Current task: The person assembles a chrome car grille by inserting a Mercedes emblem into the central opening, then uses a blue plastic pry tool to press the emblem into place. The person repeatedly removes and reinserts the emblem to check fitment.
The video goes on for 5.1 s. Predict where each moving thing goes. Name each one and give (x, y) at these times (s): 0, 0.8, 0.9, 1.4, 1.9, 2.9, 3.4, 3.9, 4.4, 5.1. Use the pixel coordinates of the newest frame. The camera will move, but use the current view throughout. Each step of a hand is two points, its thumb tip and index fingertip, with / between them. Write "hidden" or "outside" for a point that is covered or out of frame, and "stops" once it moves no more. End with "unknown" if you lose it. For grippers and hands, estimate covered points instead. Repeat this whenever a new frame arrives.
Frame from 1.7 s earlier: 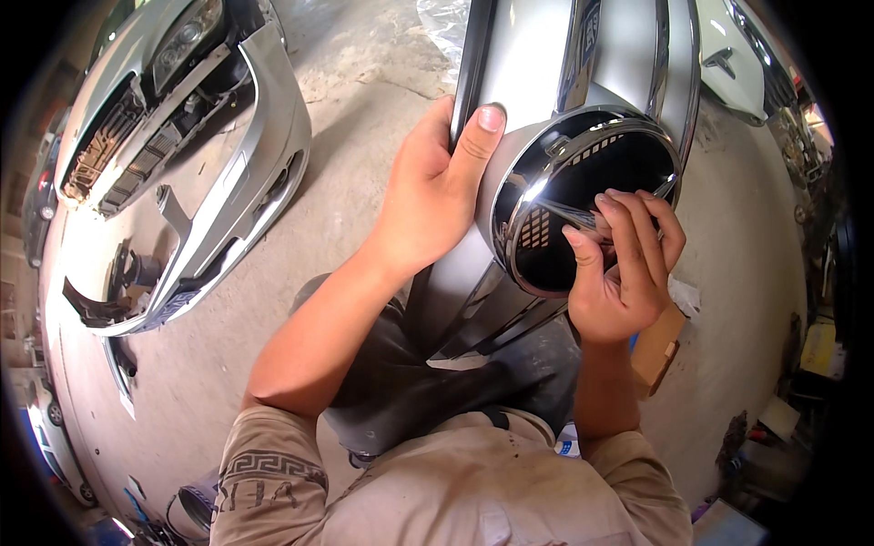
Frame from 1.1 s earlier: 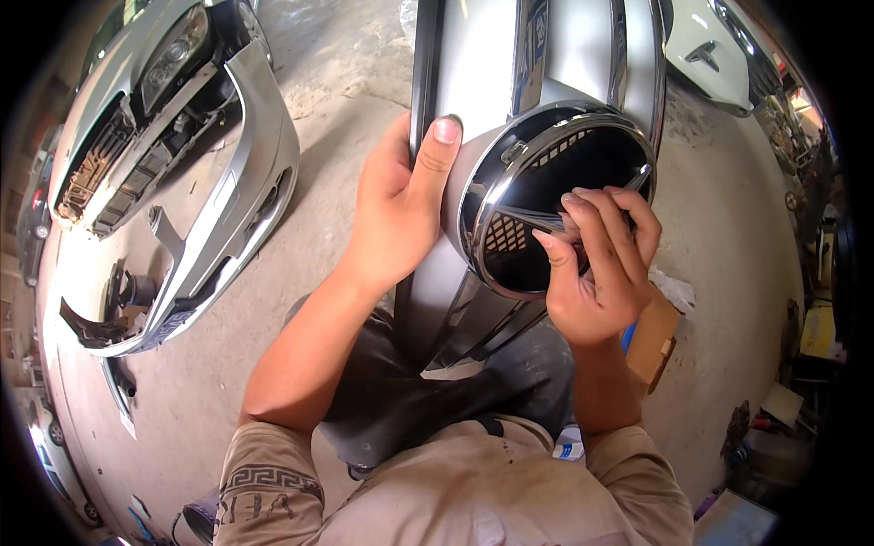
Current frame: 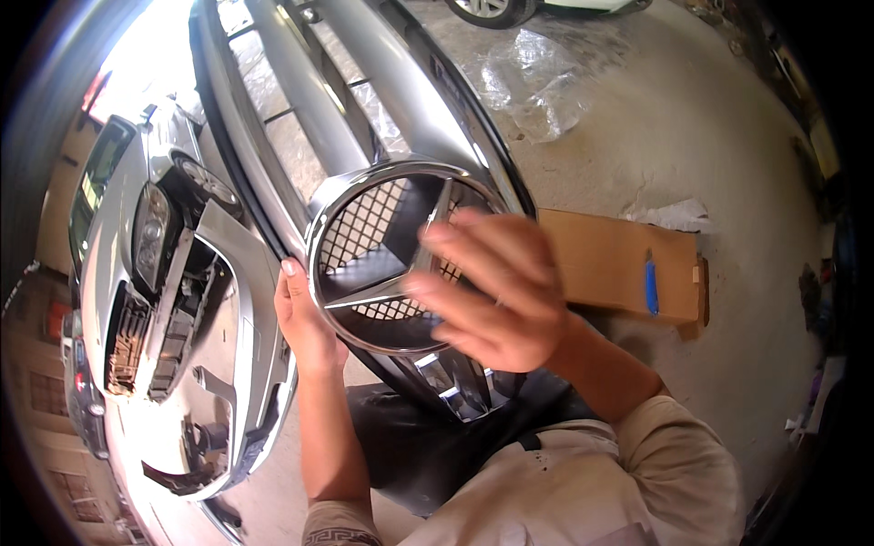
silver chrome car grille: (389, 212) (389, 223) (391, 222) (361, 214) (353, 235) (361, 222) (317, 212) (311, 215) (335, 218) (344, 193)
round Mercedes star emblem: (412, 259) (406, 266) (410, 263) (392, 323) (383, 365) (366, 313) (351, 326) (353, 335) (375, 328) (400, 244)
left hand: (281, 261)/(314, 255) (283, 292)/(305, 249) (292, 286)/(308, 246) (281, 337)/(285, 275) (259, 385)/(263, 313) (242, 326)/(262, 265) (225, 365)/(242, 277) (215, 374)/(243, 286) (222, 374)/(262, 288) (259, 285)/(294, 264)
right hand: (454, 306)/(435, 252) (484, 267)/(477, 227) (487, 266)/(478, 230) (485, 346)/(495, 288) (477, 389)/(504, 330) (464, 323)/(488, 279) (451, 322)/(487, 257) (458, 331)/(484, 267) (475, 315)/(501, 251) (410, 279)/(380, 246)

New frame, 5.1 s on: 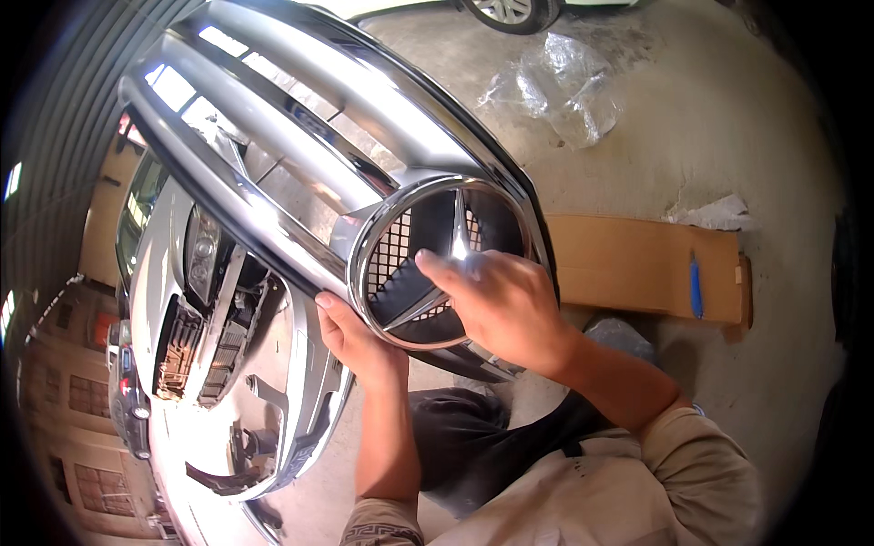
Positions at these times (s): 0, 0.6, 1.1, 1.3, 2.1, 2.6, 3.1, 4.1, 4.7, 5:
silver chrome car grille: (396, 212) (342, 268) (374, 240) (384, 241) (425, 241) (461, 250) (463, 253) (458, 246) stops
round Mercedes star emblem: (448, 262) (690, 253) (618, 279) stops
blue utility knife: (695, 285) (695, 285) (697, 268) (698, 283) (697, 221) (635, 265) (602, 232) (604, 220) (598, 222) (589, 219)
left hand: (318, 298)/(351, 278) (250, 309)/(280, 301) (275, 302)/(307, 302) (279, 299)/(312, 299) (302, 291)/(342, 304) (328, 292)/(366, 312) (325, 296)/(364, 314) (322, 288)/(362, 312) (323, 290)/(364, 310) (328, 294)/(360, 293)
right hand: (460, 291)/(431, 262) (621, 261)/(627, 235) (695, 273)/(708, 263) (697, 296)/(709, 291) (705, 258)/(687, 242) (646, 291)/(644, 238) (641, 269)/(612, 214) (650, 268)/(626, 210) (644, 265)/(616, 210) (636, 264)/(606, 209)

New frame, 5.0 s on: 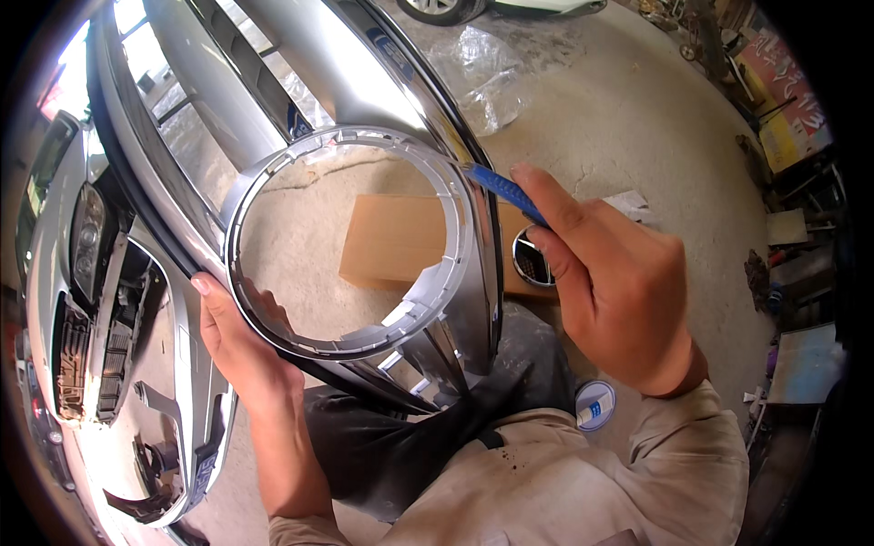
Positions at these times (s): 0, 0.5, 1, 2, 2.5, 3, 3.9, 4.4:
silver chrome car grille: (344, 222) (341, 224) (349, 226) (371, 228) (366, 229) (346, 226) (336, 222) (332, 220)
blue utility knife: (504, 190) (504, 199) (498, 203) (492, 196) (487, 187) (482, 204) (484, 203) (473, 199)
left hand: (199, 279)/(234, 279) (197, 279)/(233, 282) (202, 277)/(238, 280) (223, 270)/(261, 285) (215, 270)/(255, 287) (209, 266)/(243, 282) (199, 267)/(233, 281) (194, 260)/(233, 294)
right hand: (560, 238)/(532, 175) (553, 243)/(532, 183) (546, 248)/(524, 191) (538, 246)/(521, 197) (528, 213)/(507, 173) (519, 241)/(505, 192) (511, 240)/(501, 187) (503, 235)/(490, 179)

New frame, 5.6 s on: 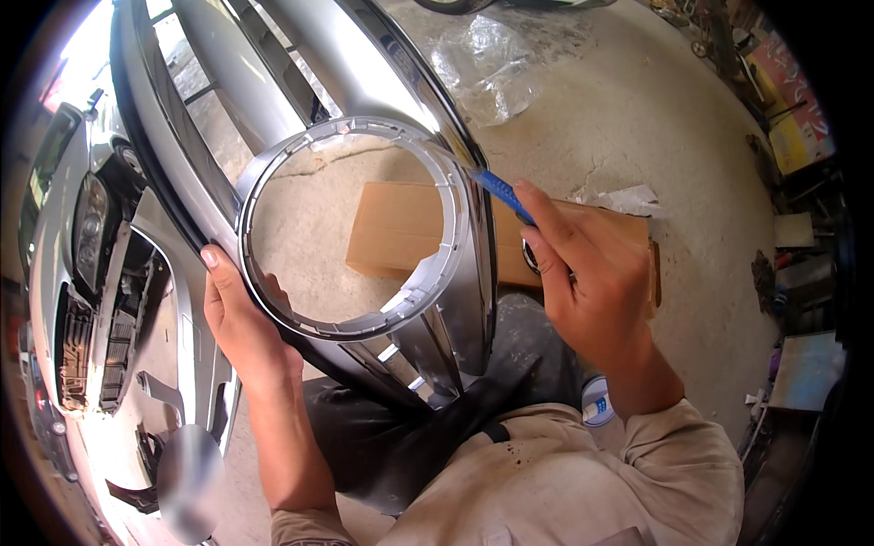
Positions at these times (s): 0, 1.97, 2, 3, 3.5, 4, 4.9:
blue utility knife: (503, 192) (482, 166) (482, 167) (482, 177) (503, 207) (494, 245) (578, 227)
left hand: (211, 247)/(246, 272) (214, 240)/(253, 274) (213, 240)/(252, 273) (224, 235)/(261, 259) (223, 236)/(258, 262) (218, 239)/(253, 263) (214, 243)/(247, 256)
right hand: (537, 234)/(526, 182) (535, 206)/(506, 159) (535, 206)/(505, 159) (529, 206)/(504, 170) (539, 233)/(523, 195) (525, 264)/(511, 227) (576, 256)/(572, 212)

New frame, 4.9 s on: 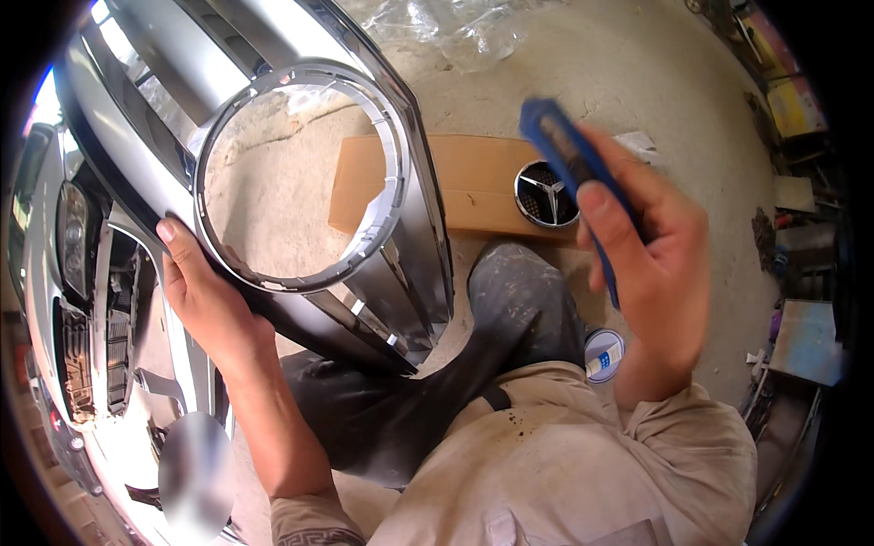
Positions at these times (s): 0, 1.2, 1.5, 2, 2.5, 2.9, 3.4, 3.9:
silver chrome car grille: (300, 167) (287, 172) (289, 172) (308, 172) (306, 172) (293, 173) (306, 186) (322, 188)
blue utility knife: (574, 164) (524, 190) (486, 242) (478, 230) (451, 219) (496, 253) (439, 279) (429, 283)
left hand: (163, 225)/(201, 233) (139, 231)/(174, 232) (141, 234)/(179, 231) (157, 231)/(202, 237) (162, 229)/(201, 228) (151, 222)/(187, 223) (149, 223)/(193, 231) (160, 215)/(211, 231)
right hand: (572, 198)/(565, 146) (528, 234)/(523, 203) (506, 281)/(494, 210) (502, 262)/(478, 199) (474, 239)/(449, 184) (523, 287)/(492, 222) (521, 282)/(458, 263) (526, 288)/(454, 267)

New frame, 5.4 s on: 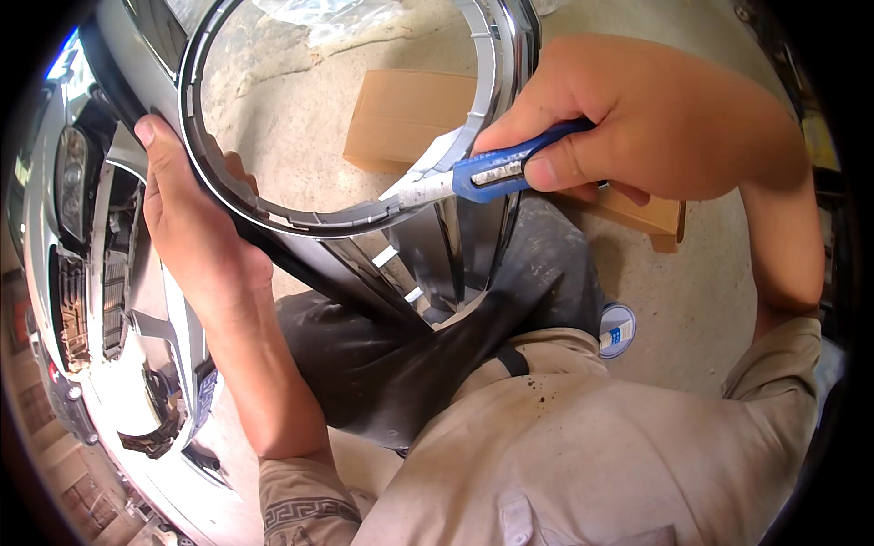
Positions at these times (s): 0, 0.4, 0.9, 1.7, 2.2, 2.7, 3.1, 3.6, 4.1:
silver chrome car grille: (344, 98) (345, 100) (346, 100) (341, 97) (349, 98) (318, 85) (302, 89) stops
blue utility knife: (494, 172) (520, 142) (506, 188) (496, 183) (502, 163) (499, 202) (526, 158) (494, 182) (494, 182)
left hand: (147, 121)/(198, 142) (142, 127)/(190, 148) (143, 127)/(195, 141) (142, 126)/(198, 131) (144, 123)/(202, 133) (136, 131)/(188, 119) (129, 140)/(177, 146) (130, 139)/(179, 140) (134, 137)/(183, 128)
right hand: (548, 177)/(502, 169) (568, 178)/(517, 153) (589, 195)/(522, 164) (582, 189)/(512, 162) (570, 143)/(497, 133) (566, 235)/(489, 187) (583, 189)/(536, 138) (573, 198)/(517, 160) (559, 211)/(490, 168)

